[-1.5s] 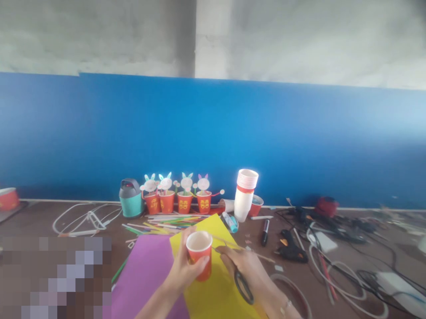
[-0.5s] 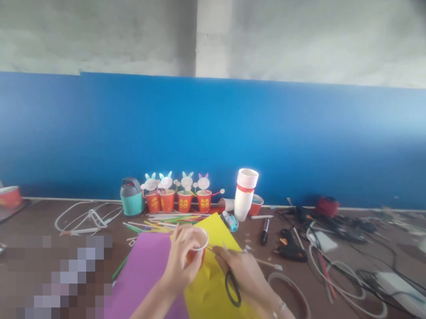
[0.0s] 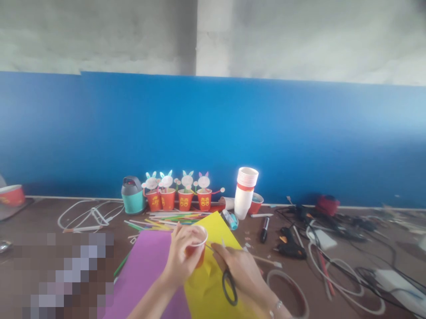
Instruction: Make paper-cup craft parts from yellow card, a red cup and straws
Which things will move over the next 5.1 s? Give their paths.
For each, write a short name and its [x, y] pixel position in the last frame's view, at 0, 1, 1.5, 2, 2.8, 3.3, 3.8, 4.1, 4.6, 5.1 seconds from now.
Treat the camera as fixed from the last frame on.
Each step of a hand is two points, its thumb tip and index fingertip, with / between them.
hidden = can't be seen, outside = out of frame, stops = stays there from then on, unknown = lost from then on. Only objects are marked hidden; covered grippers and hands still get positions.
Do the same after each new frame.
red paper cup: [197, 245] [198, 244] [197, 244] [198, 244] [199, 244] [198, 242] [204, 248] [204, 241] [198, 239] [203, 242]
left hand: [200, 242]/[202, 248] [202, 246]/[203, 253] [202, 246]/[203, 254] [201, 246]/[204, 251] [203, 247]/[205, 252] [201, 243]/[203, 246] [200, 243]/[198, 229] [208, 247]/[198, 229] [203, 244]/[192, 229] [205, 249]/[193, 229]
right hand: [216, 253]/[212, 249] [214, 259]/[209, 265] [211, 253]/[207, 263] [213, 249]/[203, 268] [213, 251]/[205, 267] [219, 255]/[215, 249] [209, 262]/[213, 233] [211, 257]/[217, 234] [224, 259]/[220, 240] [226, 264]/[224, 239]

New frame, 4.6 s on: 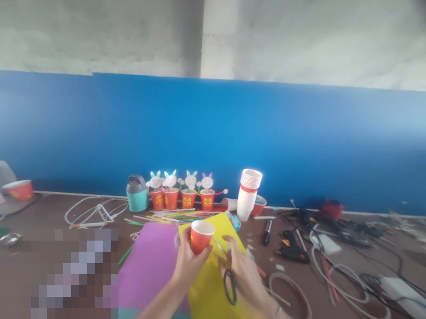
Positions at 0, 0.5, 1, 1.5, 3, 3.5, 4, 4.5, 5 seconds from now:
red paper cup: [201, 238] [206, 241] [207, 242] [190, 233] [192, 234] [196, 241] [195, 240] stops
black-handled scissors: [228, 269] [227, 271] [230, 269] [246, 246] stops
long thin wooden stick: [276, 295] [276, 295] [276, 295] hidden [235, 261] [250, 241] [247, 248] [245, 256] [243, 251]
left hand: [206, 244]/[195, 228] [208, 248]/[196, 229] [208, 250]/[196, 229] [199, 236]/[185, 225] [199, 237]/[187, 221] [202, 239]/[189, 226] [199, 241]/[189, 226] [196, 237]/[198, 223] [196, 238]/[200, 223]
right hand: [226, 259]/[223, 241] [229, 265]/[226, 239] [224, 267]/[221, 243] [255, 249]/[247, 236] [231, 255]/[233, 256] [247, 239]/[245, 241] unknown

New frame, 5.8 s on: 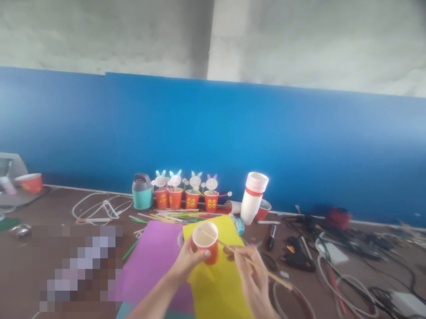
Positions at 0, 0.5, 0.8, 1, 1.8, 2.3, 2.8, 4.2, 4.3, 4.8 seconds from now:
long thin wooden stick: [254, 264] [252, 271] [249, 278] [248, 280] [236, 280] [225, 281] [228, 282] [220, 265] stops
left hand: [209, 250]/[209, 229] [208, 248]/[206, 226] [208, 252]/[204, 226] [209, 254]/[206, 229] [207, 255]/[209, 240] [208, 254]/[204, 229] stops
right hand: [238, 255]/[235, 256] [236, 262]/[232, 259] [233, 269]/[228, 262] [232, 271]/[226, 260] [227, 275]/[223, 264] [222, 280]/[216, 269] [223, 278]/[217, 265] [211, 261]/[215, 274] stops

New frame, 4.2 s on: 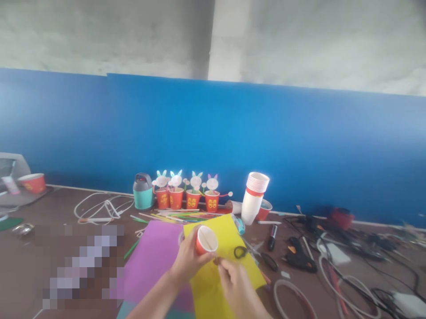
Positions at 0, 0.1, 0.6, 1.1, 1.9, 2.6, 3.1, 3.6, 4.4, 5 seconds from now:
red paper cup: [206, 242] [206, 242] [206, 243] [195, 236] [199, 239] [205, 241] [202, 252] [201, 254] [210, 245] [208, 244]
black-handled scissors: [254, 252] [254, 252] [254, 252] [254, 252] [249, 253] [247, 235] [238, 250] [229, 257] [225, 248] [240, 249]
long thin wooden stick: [220, 265] [220, 265] [219, 266] [220, 259] [212, 297] stops
left hand: [211, 252]/[205, 229] [212, 252]/[206, 229] [213, 253]/[206, 230] [203, 236]/[196, 226] [198, 233]/[197, 225] [214, 252]/[202, 230] [196, 230]/[209, 232] [198, 230]/[211, 236] [213, 255]/[202, 228] [211, 254]/[201, 228]
right hand: [212, 261]/[216, 274] [214, 261]/[215, 273] [214, 262]/[216, 274] [217, 265]/[220, 273] [256, 257]/[247, 250] [251, 237]/[252, 243] [231, 244]/[234, 252] [223, 254]/[232, 267] [233, 254]/[224, 247] [236, 243]/[239, 256]

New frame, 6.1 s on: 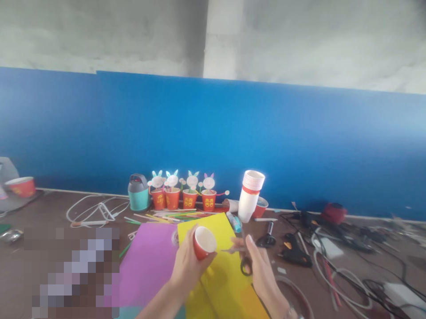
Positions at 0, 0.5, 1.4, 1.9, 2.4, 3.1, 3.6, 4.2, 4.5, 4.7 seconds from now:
red paper cup: [204, 243] [211, 249] [212, 251] [213, 253] [203, 240] [192, 241] [193, 246] [202, 259] [204, 266] [204, 268]
black-handled scissors: [245, 251] [235, 255] [239, 257] [240, 255] [251, 244] [256, 255] stops
long thin wooden stick: [208, 298] [208, 298] [208, 298] [208, 298] [208, 298] [210, 280] [222, 257] [235, 251] [227, 253] [226, 254]
left hand: [208, 250]/[197, 226] [213, 260]/[206, 233] [215, 264]/[212, 241] [217, 266]/[215, 246] [210, 245]/[201, 231] [187, 226]/[196, 226] [187, 227]/[199, 230] [203, 232]/[208, 237] [209, 239]/[212, 246] [209, 241]/[212, 249]
right hand: [245, 235]/[231, 243] [232, 250]/[222, 243] [231, 257]/[222, 250] [230, 255]/[221, 251] [241, 244]/[236, 238] [220, 289]/[206, 270] [219, 255]/[212, 253] [225, 249]/[222, 256] [222, 255]/[220, 262] [222, 257]/[221, 266]

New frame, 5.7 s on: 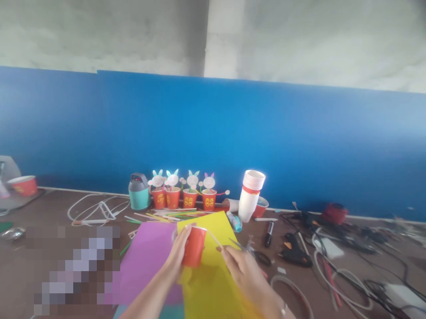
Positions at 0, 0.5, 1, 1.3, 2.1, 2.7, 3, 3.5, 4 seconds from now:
red paper cup: [194, 246] [196, 248] [197, 252] [205, 260] [199, 252] [197, 246] [197, 248] [199, 248] hidden
black-handled scissors: [254, 253] [254, 253] [254, 253] [254, 253] [254, 253] [240, 246] [235, 236] [222, 252] [223, 251]
long thin wooden stick: [223, 249] [221, 252] [230, 245] [230, 247] [299, 282] [277, 264] stops
left hand: [192, 225]/[195, 226] [193, 227]/[196, 226] [198, 230]/[198, 227] [206, 239]/[206, 232] [198, 231]/[198, 227] [194, 227]/[203, 232] [195, 228]/[199, 231] [195, 231]/[199, 229] unknown
right hand: [224, 250]/[222, 263] [222, 254]/[218, 264] [223, 247]/[225, 258] [221, 251]/[221, 256] [255, 253]/[248, 251] [249, 249]/[243, 245] [237, 242]/[235, 246] [227, 257]/[221, 249] [228, 257]/[221, 249]

